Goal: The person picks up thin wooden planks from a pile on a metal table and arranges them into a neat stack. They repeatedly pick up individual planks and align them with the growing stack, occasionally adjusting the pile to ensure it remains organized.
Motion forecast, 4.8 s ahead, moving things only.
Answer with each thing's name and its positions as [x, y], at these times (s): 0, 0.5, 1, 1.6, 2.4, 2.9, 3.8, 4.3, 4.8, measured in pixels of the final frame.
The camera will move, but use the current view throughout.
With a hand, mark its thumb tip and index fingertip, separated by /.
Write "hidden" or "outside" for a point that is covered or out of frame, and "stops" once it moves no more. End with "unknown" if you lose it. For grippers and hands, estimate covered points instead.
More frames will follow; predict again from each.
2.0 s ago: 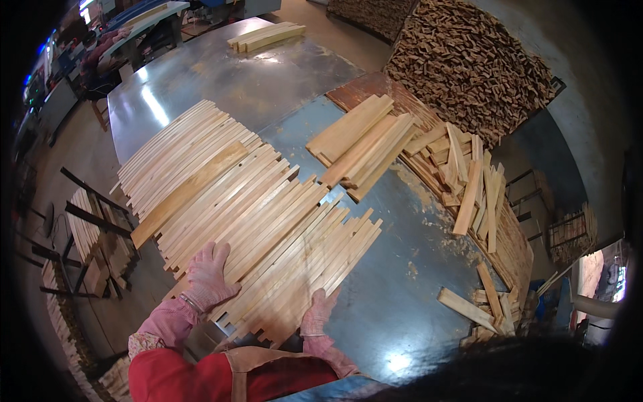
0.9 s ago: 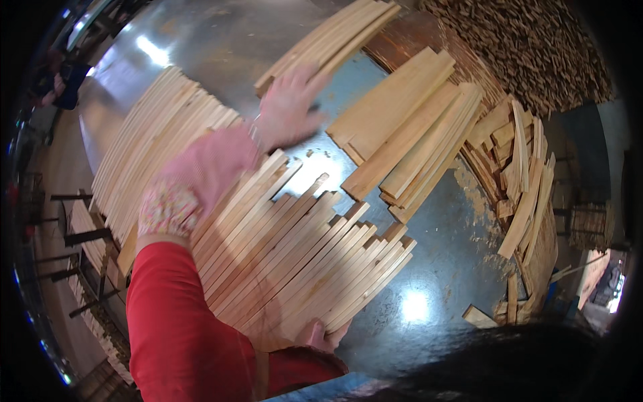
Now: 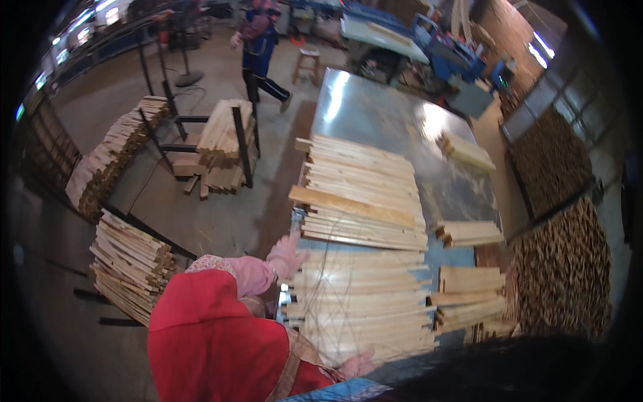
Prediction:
wide batch of side-by-side planks: [360, 305] [358, 325] [373, 341] [431, 332] [343, 309] [345, 299] [347, 300] [346, 294] [346, 294]
wide yellowish wooden plank: hidden hidden hidden hidden hidden hidden [371, 286] [260, 218] [121, 257]
left hand: [305, 258]/[293, 238] [353, 301]/[354, 287] [364, 311]/[369, 300] [406, 281]/[431, 265] [296, 254]/[304, 249] [307, 299]/[320, 279] [329, 294]/[331, 288] [245, 248]/[246, 241] [128, 263]/[132, 269]
right hand: [370, 349]/[386, 359] [382, 353]/[393, 353] [394, 389]/[406, 383] [416, 398]/[434, 395] [307, 365]/[318, 365] [392, 325]/[404, 326] [349, 348]/[358, 350] [355, 329]/[348, 328] [324, 293]/[320, 296]

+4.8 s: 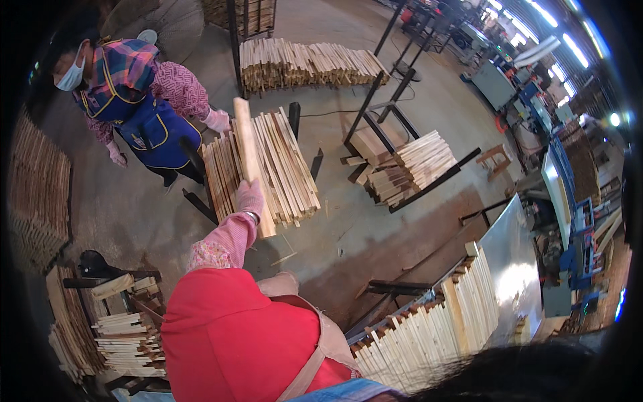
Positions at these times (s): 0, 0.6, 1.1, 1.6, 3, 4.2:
thin pale wooden plank: hidden hidden outside outside outside [361, 385]
thin pale wooden plank: hidden hidden outside outside outside [364, 401]
left hand: [255, 179]/[253, 185] [262, 178]/[258, 171] [378, 241]/[385, 230] outside [338, 397]/[346, 390] [314, 389]/[336, 394]
right hand: [390, 350]/[382, 346] [340, 371]/[335, 367] [298, 381]/[304, 388] outside outside [358, 381]/[350, 392]

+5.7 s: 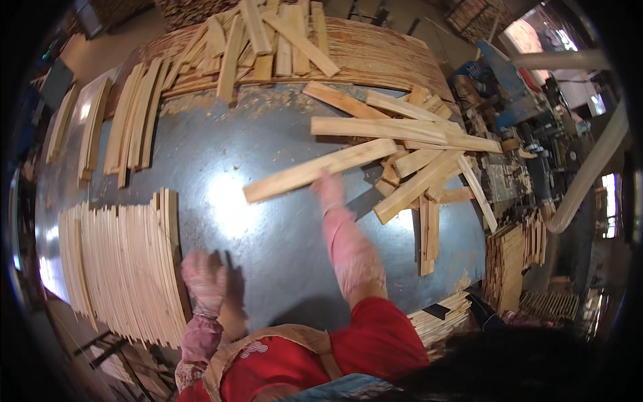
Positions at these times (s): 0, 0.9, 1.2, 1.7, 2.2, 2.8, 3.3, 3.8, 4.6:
knotted wooden plank: [320, 171] [305, 241] [237, 265] [204, 276] [194, 263] hidden hidden hidden hidden
thin pale wooden plank: [377, 129] [310, 176] [251, 198] [230, 227] [190, 266] [195, 276] [195, 276] [195, 276] hidden
long tan wooden plank: hidden hidden hidden hidden hidden [416, 183] [358, 230] [260, 243] [277, 206]
long tan wooden plank: hidden hidden hidden hidden hidden hidden [395, 170] [385, 172] [271, 231]
long tan wooden plank: hidden hidden hidden hidden hidden [346, 123] [346, 123] [346, 123] [310, 125]
left hand: [221, 270]/[201, 251] [210, 284]/[192, 272] [265, 298]/[275, 289] [221, 325]/[225, 313] [219, 319]/[204, 305] [209, 308]/[185, 291] [325, 274]/[311, 268] [246, 318]/[241, 318] [263, 270]/[270, 274]
right hand: [319, 171]/[318, 172] [299, 246]/[302, 236] [251, 240]/[268, 221] [237, 250]/[252, 219] [230, 257]/[232, 268] [387, 218]/[372, 216] [324, 265]/[322, 273] [391, 168]/[385, 178] [342, 172]/[350, 149]

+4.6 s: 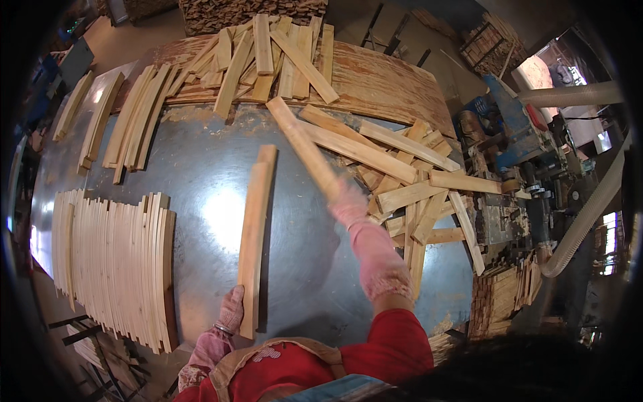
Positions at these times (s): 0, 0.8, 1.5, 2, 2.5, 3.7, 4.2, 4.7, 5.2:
long tan wooden plank: [261, 226] [248, 234] [220, 272] [185, 270] [119, 230] [105, 124] [105, 124] hidden hidden
long tan wooden plank: [251, 249] [253, 221] [222, 268] [185, 264] [120, 226] [107, 123] [107, 123] hidden hidden
long tan wooden plank: [305, 151] [273, 202] [233, 265] [196, 267] [130, 224] [107, 123] [107, 123] hidden hidden
long tan wooden plank: [357, 152] [317, 157] [248, 270] [228, 271] [185, 277] hidden hidden hidden hidden
pair of flat wooden planks: [128, 116] [128, 116] [128, 116] [128, 116] [128, 116] [135, 116] [138, 110] [109, 119] [112, 124]
left hand: [239, 285]/[246, 291] [238, 265]/[270, 271] [219, 298]/[237, 294] [210, 327]/[187, 311] [148, 293]/[132, 278] [124, 134]/[121, 135] [137, 135]/[131, 133] [114, 133]/[109, 132] [153, 119]/[146, 116]
right hand: [332, 202]/[344, 179] [342, 194]/[352, 171] [239, 289]/[240, 283] [220, 301]/[231, 290] [199, 302]/[204, 284] [254, 185]/[263, 175] stops

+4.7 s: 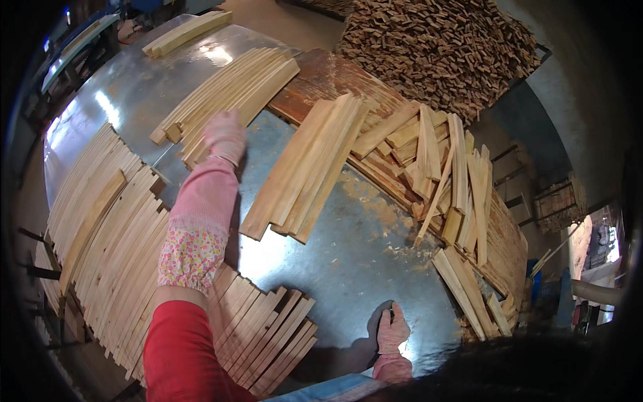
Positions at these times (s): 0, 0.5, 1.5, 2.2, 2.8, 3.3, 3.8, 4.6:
bunch of overlapping wooden planks: [308, 167] [325, 167] [275, 119] [287, 151] [287, 151] hidden hidden hidden
orange-tan wooden plank: hidden hidden [446, 335] [379, 353] [335, 352] [277, 372] stops
pale knotted wooden plank: hidden hidden [442, 296] [442, 296] [392, 362] [339, 395] [311, 376] outside
reddish wooden plank: hidden hidden [442, 282] [442, 282] [400, 338] [358, 370] [344, 360] [321, 346]
left hand: [243, 128]/[235, 118] [319, 164]/[304, 146] [241, 150]/[244, 120] [361, 399]/[359, 387] [307, 396]/[297, 383] outside outside/[271, 398] outside
right hand: [385, 312]/[395, 305] [386, 311]/[396, 305] [378, 315]/[387, 307] [402, 349]/[408, 337] [382, 380]/[377, 372] [340, 400]/[329, 393] [322, 394]/[317, 386] outside/[276, 395]

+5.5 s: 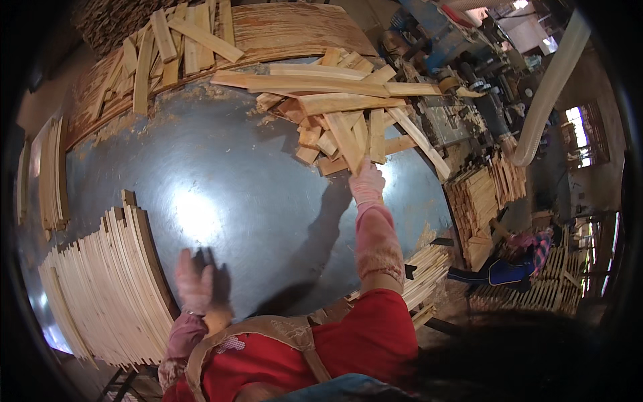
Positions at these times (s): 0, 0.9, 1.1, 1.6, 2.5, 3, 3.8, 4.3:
short wooden plank: [347, 143] [214, 261] [186, 271] hidden hidden hidden hidden hidden
thin tan wooden plank: hidden [345, 232] [347, 287] [280, 322] [155, 252] [165, 254] [165, 254] hidden
orange-tan wooden plank: hidden [352, 227] [358, 273] [279, 309] [204, 238] [184, 241] [183, 261] [114, 199]
long tan wooden plank: [316, 86] [316, 86] [316, 86] [316, 86] [316, 86] [201, 171] [196, 249] [129, 184]
orange-tan wooden plank: hidden [243, 166] [243, 166] [243, 166] [243, 166] [243, 166] [229, 208] [184, 259]
left hand: [207, 267]/[187, 249] [219, 270]/[220, 263] [190, 299]/[170, 284] [201, 293]/[176, 283] [193, 294]/[169, 281] [183, 268]/[199, 263] [192, 294]/[212, 293] [129, 247]/[122, 242]
right hand: [352, 178]/[367, 161] [341, 250]/[345, 234] [356, 297]/[354, 284] [329, 346]/[322, 328] [218, 272]/[223, 266] [212, 232]/[216, 208] [242, 234]/[233, 214] [207, 262]/[208, 248]

